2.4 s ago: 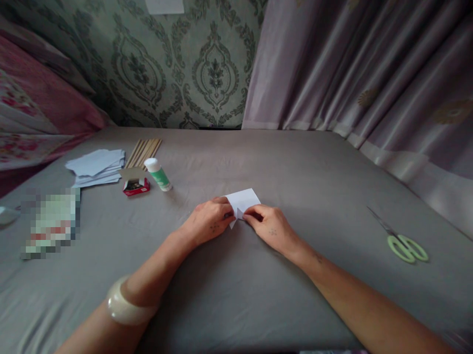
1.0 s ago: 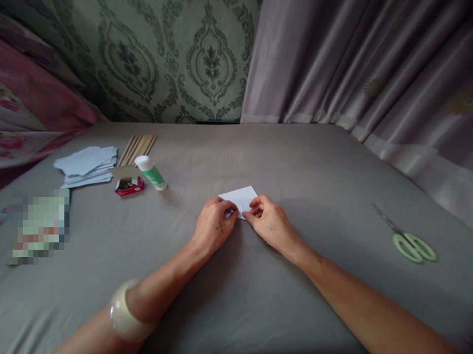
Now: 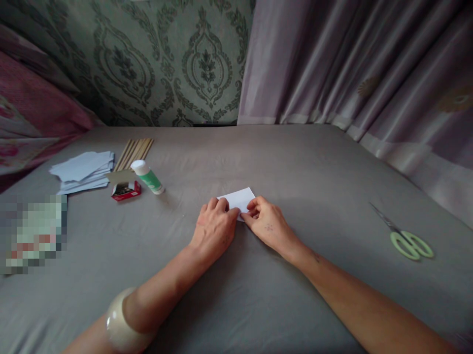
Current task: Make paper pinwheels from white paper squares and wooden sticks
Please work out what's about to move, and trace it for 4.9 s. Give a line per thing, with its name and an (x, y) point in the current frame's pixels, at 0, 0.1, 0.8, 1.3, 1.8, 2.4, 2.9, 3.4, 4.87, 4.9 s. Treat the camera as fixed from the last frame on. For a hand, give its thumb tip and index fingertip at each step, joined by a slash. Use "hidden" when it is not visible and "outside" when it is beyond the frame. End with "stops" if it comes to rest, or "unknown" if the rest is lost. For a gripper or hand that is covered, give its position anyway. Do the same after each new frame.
left hand: (234, 217)/(237, 218) (234, 218)/(237, 218) (237, 214)/(239, 213) (244, 218)/(245, 210) (234, 215)/(238, 215) (220, 204)/(226, 204) (221, 211)/(228, 209) (229, 214)/(233, 210) stops
right hand: (244, 215)/(246, 210) (244, 214)/(246, 210) (253, 201)/(256, 201) (263, 192)/(266, 193) (263, 195)/(264, 194) (246, 216)/(243, 211) (244, 219)/(243, 223) (242, 222)/(243, 228) (243, 210)/(241, 206) (243, 210)/(241, 206)

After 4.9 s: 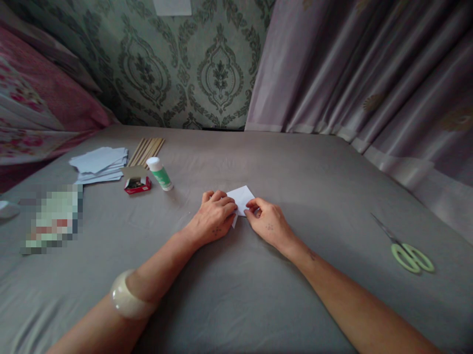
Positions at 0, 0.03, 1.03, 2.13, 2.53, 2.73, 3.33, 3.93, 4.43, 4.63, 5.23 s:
left hand: (234, 214)/(237, 214) (234, 214)/(237, 214) (234, 215)/(243, 211) (234, 216)/(243, 210) (234, 214)/(242, 211) (235, 215)/(241, 212) (237, 215)/(243, 215) (233, 208)/(235, 210) (232, 211)/(226, 202) (229, 211)/(227, 201) (220, 198)/(224, 196)
right hand: (247, 211)/(245, 208) (247, 211)/(245, 208) (248, 211)/(246, 206) (248, 211)/(246, 207) (248, 210)/(246, 205) (250, 207)/(248, 204) (252, 205)/(242, 204) (247, 210)/(240, 209) (273, 200)/(261, 191) (272, 201)/(262, 193) (260, 209)/(248, 198)

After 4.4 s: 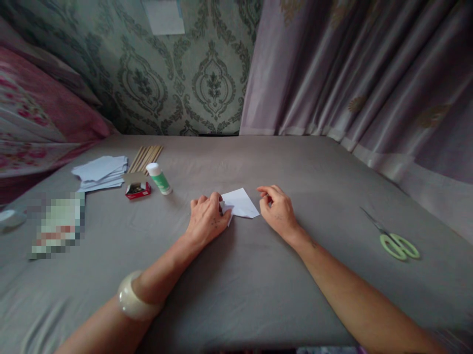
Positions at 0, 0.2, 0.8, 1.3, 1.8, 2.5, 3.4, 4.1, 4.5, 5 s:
left hand: (229, 211)/(223, 203) (225, 211)/(223, 201) (217, 198)/(221, 197) (217, 196)/(222, 195) (228, 203)/(230, 203) (234, 211)/(235, 215) (234, 212)/(234, 215) (234, 212)/(237, 212) stops
right hand: (267, 198)/(255, 190) (266, 199)/(256, 192) (255, 207)/(243, 197) (238, 221)/(236, 221) (241, 217)/(240, 221) (242, 211)/(239, 214) (242, 207)/(242, 201) stops

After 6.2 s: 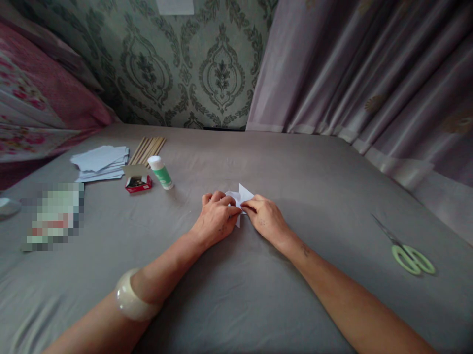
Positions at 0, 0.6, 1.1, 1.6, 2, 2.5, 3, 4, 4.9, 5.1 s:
left hand: (238, 214)/(244, 215) (238, 214)/(241, 216) (237, 214)/(241, 215) (235, 210)/(237, 207) (237, 213)/(226, 214) (226, 207)/(223, 207) (218, 199)/(223, 195) (219, 195)/(223, 192) (237, 213)/(238, 217) (237, 214)/(237, 219)
right hand: (243, 208)/(239, 209) (248, 210)/(240, 212) (253, 204)/(242, 200) (246, 209)/(240, 210) (266, 198)/(256, 191) (269, 201)/(260, 192) (263, 206)/(253, 196) (243, 220)/(241, 223) (246, 216)/(243, 220) (247, 213)/(243, 216)

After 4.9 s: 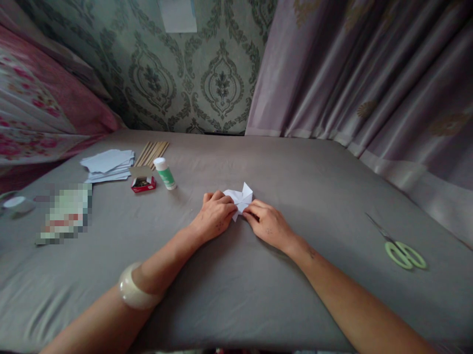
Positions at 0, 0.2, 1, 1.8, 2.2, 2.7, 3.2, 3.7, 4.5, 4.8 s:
right hand: (244, 214)/(242, 218) (245, 211)/(242, 215) (245, 208)/(243, 207) (246, 206)/(244, 206) (246, 206)/(243, 206) (246, 205)/(244, 205) (246, 206)/(242, 206) (245, 206)/(239, 206) (253, 203)/(243, 200) (251, 205)/(241, 200)

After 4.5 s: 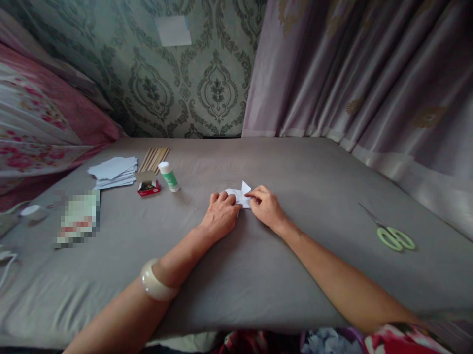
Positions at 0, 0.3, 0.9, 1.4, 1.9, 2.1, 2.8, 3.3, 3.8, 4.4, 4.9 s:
left hand: (238, 210)/(240, 211) (238, 210)/(241, 210) (233, 205)/(239, 205) (211, 188)/(217, 185) (188, 178)/(196, 174) (141, 172)/(150, 165) (143, 181)/(142, 177) (134, 188)/(141, 182) (145, 186)/(147, 190) (142, 185)/(145, 187) (133, 166)/(137, 167)
right hand: (253, 200)/(243, 197) (251, 201)/(242, 197) (247, 202)/(239, 202) (255, 199)/(245, 195) (246, 207)/(239, 204) (245, 207)/(238, 204) (250, 201)/(244, 196) stops

